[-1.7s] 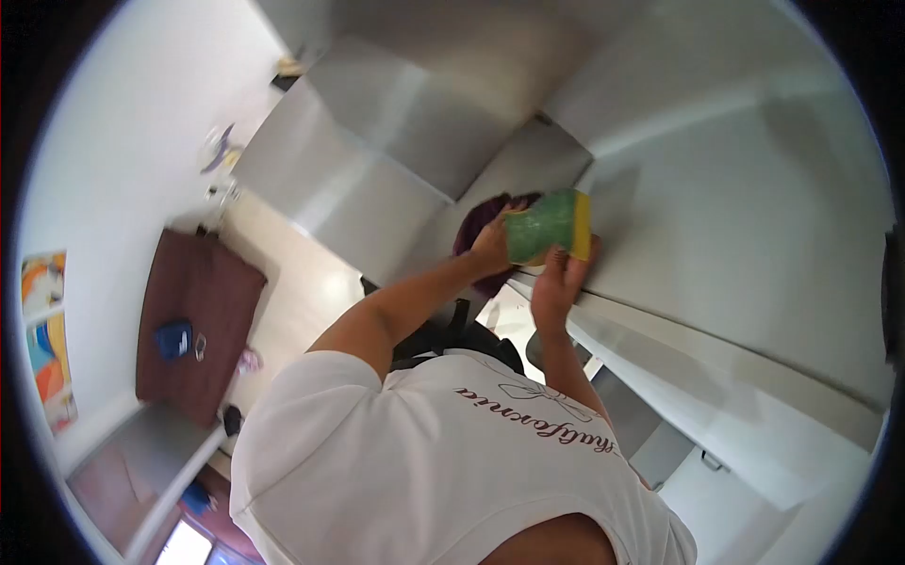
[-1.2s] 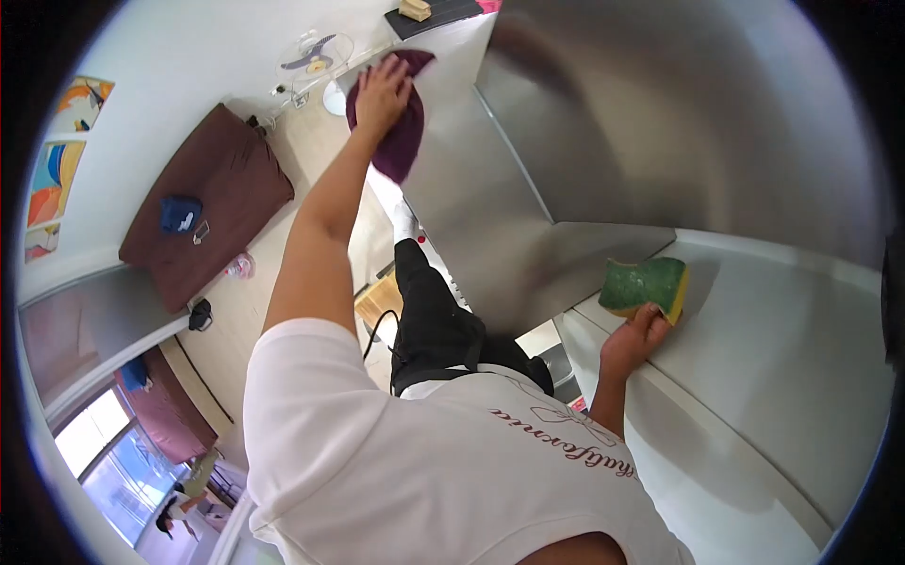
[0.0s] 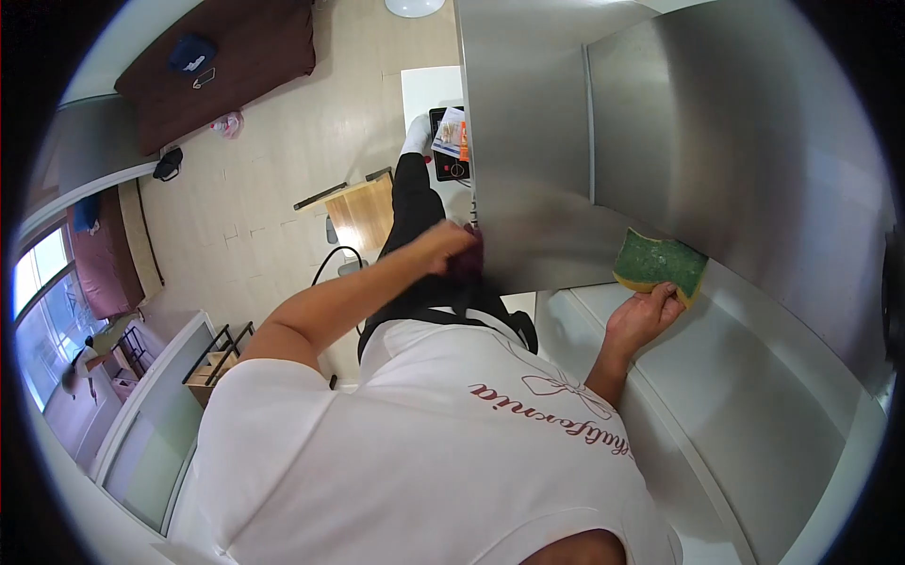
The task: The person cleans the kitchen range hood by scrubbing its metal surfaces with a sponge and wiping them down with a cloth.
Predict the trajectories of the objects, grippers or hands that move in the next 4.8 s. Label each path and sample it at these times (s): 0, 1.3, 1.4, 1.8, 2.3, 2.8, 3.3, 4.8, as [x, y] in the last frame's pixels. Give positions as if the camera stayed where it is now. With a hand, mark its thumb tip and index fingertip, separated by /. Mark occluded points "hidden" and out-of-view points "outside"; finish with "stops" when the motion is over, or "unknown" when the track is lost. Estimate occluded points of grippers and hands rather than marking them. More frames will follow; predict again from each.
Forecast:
purple cloth: [465, 254] [533, 62] [584, 92] hidden [645, 151] hidden hidden hidden
yellow and green sponge: [660, 266] [650, 273] [651, 271] [660, 273] [650, 274] [648, 282] [654, 284] [607, 227]
left hand: [475, 238]/[478, 238] [530, 90]/[549, 63] [587, 112]/[596, 84] unknown
right hand: [674, 281]/[675, 269] [663, 285]/[658, 281] [663, 281]/[660, 277] [669, 287]/[668, 281] [664, 289]/[664, 283] [663, 305]/[670, 303] [669, 308]/[678, 302] [621, 255]/[621, 245]

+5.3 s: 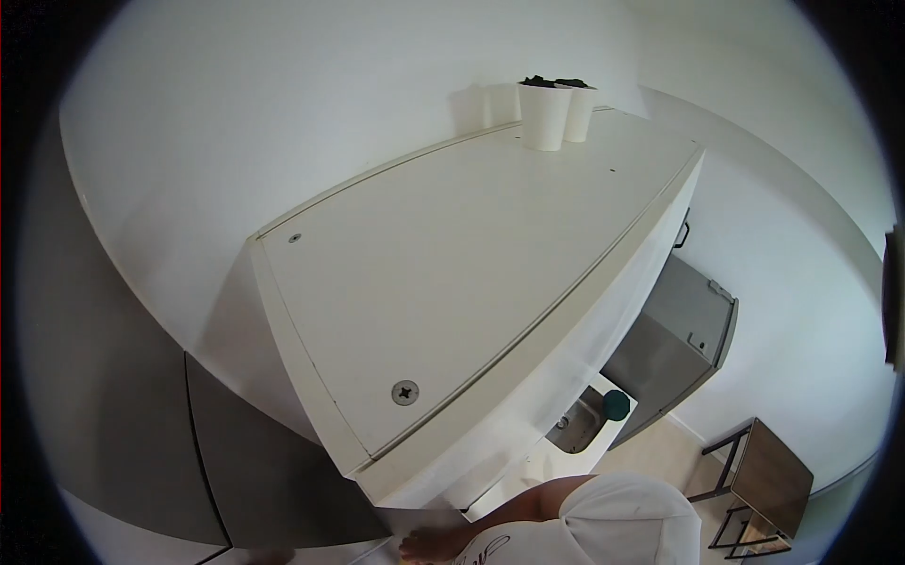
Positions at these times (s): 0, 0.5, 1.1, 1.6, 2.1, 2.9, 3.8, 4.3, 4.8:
purple cloth: hidden hidden hidden hidden [349, 552] [315, 564] [205, 550] outside hidden
yellow and green sponge: [411, 540] [426, 553] stops
white paper cup with dark contents: [544, 114] [544, 114] [510, 108] [500, 107] hidden hidden hidden hidden hidden

